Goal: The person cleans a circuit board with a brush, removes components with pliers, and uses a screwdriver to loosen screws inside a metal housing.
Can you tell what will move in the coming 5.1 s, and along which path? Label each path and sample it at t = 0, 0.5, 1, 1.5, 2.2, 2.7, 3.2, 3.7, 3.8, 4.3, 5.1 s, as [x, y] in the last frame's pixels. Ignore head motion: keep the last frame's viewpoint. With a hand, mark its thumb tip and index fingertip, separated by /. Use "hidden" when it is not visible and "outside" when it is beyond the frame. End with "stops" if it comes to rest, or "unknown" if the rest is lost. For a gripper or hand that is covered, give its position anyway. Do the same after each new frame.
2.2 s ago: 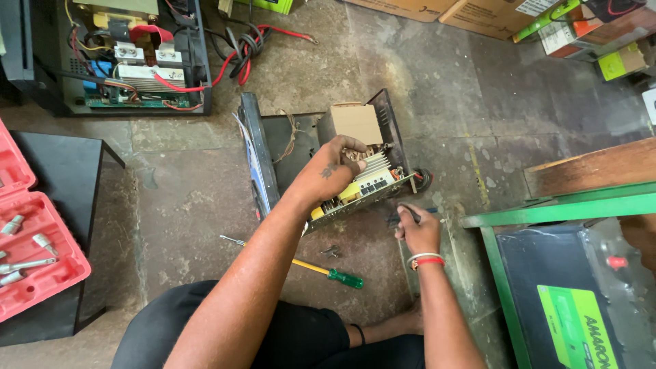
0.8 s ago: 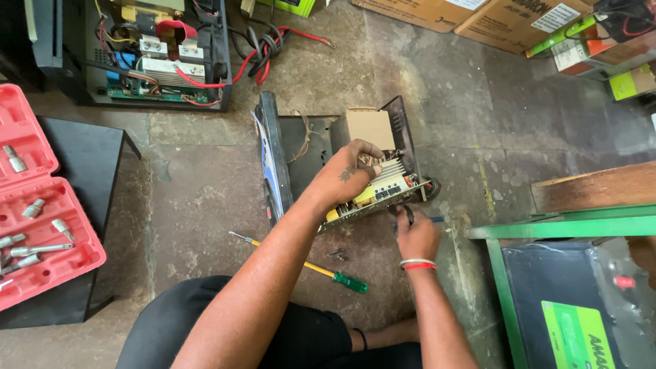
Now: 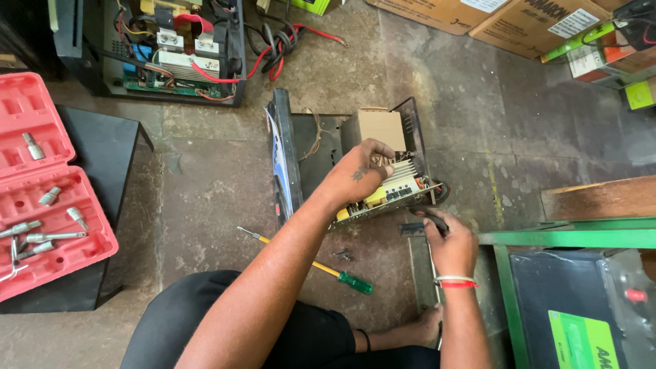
black-handled paintbrush: [428, 216] [413, 214] [414, 218] [421, 218] [415, 217] [413, 218] [406, 217] [416, 216] [417, 214] [414, 217] [420, 216]
right hand: [426, 222]/[429, 210] [410, 218]/[412, 207] [409, 220]/[412, 210] [416, 219]/[421, 209] [409, 219]/[411, 209] [407, 221]/[411, 207] [401, 220]/[403, 213] [405, 212]/[405, 209] [407, 213]/[408, 209] [405, 211]/[404, 207] [417, 213]/[415, 207]

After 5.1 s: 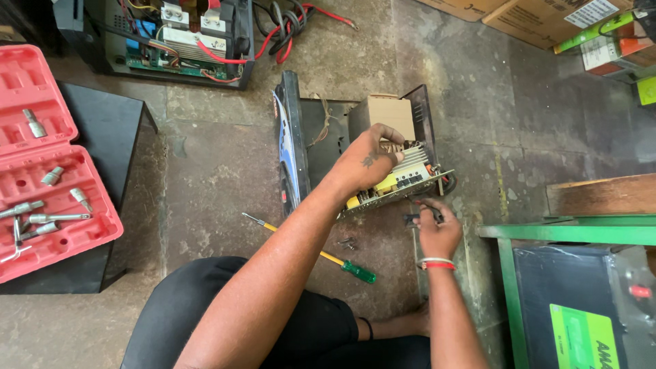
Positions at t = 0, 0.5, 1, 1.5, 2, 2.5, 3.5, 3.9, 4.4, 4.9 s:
black-handled paintbrush: [428, 209] [422, 210] [443, 210] [433, 204] [423, 205] [429, 206] [429, 208] [422, 205] [430, 205] [424, 207]

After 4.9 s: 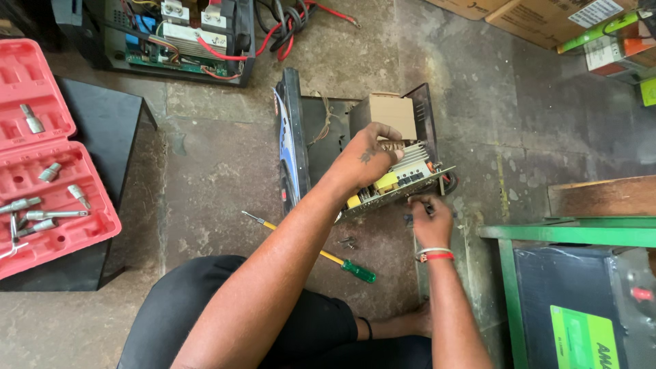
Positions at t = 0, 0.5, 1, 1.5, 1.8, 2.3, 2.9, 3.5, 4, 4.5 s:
black-handled paintbrush: [423, 205] [416, 215] [425, 213] [401, 215] [420, 216] [396, 242] [389, 256] [389, 256] [389, 256] [400, 258]
right hand: [421, 202]/[415, 200] [419, 224]/[414, 219] [423, 216]/[420, 211] [405, 222]/[402, 217] [414, 217]/[410, 212] [411, 254]/[405, 251] [403, 194]/[408, 187] [406, 196]/[407, 194] [407, 216]/[419, 210] [399, 276]/[409, 259]

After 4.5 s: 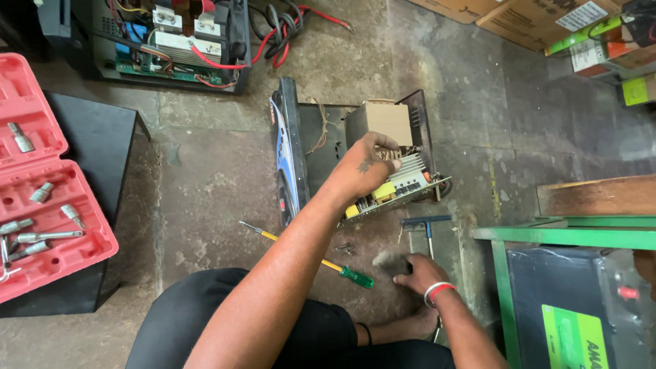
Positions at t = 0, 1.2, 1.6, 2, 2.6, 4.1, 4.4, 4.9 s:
black-handled paintbrush: [398, 266] [434, 212] [438, 215] [440, 208] [435, 205] [431, 207] [424, 209] [443, 209]
right hand: [395, 280]/[404, 262] [428, 221]/[430, 208] [431, 221]/[435, 208] [430, 215]/[439, 202] [425, 212]/[436, 197] [425, 211]/[436, 195] [423, 210]/[429, 194] [432, 217]/[436, 198]

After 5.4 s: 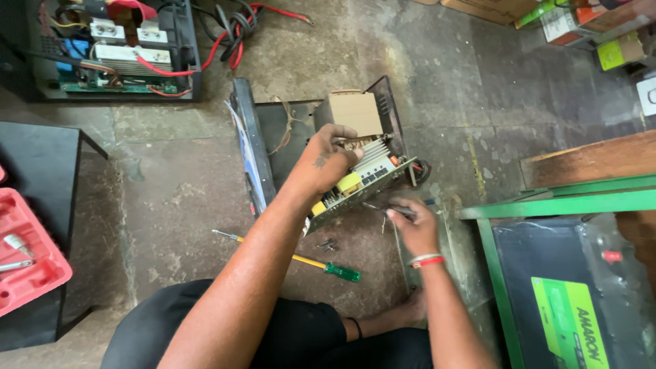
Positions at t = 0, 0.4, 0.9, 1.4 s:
black-handled paintbrush: [392, 207] [410, 201] stops
right hand: [392, 213]/[395, 203] [409, 206]/[412, 197] stops

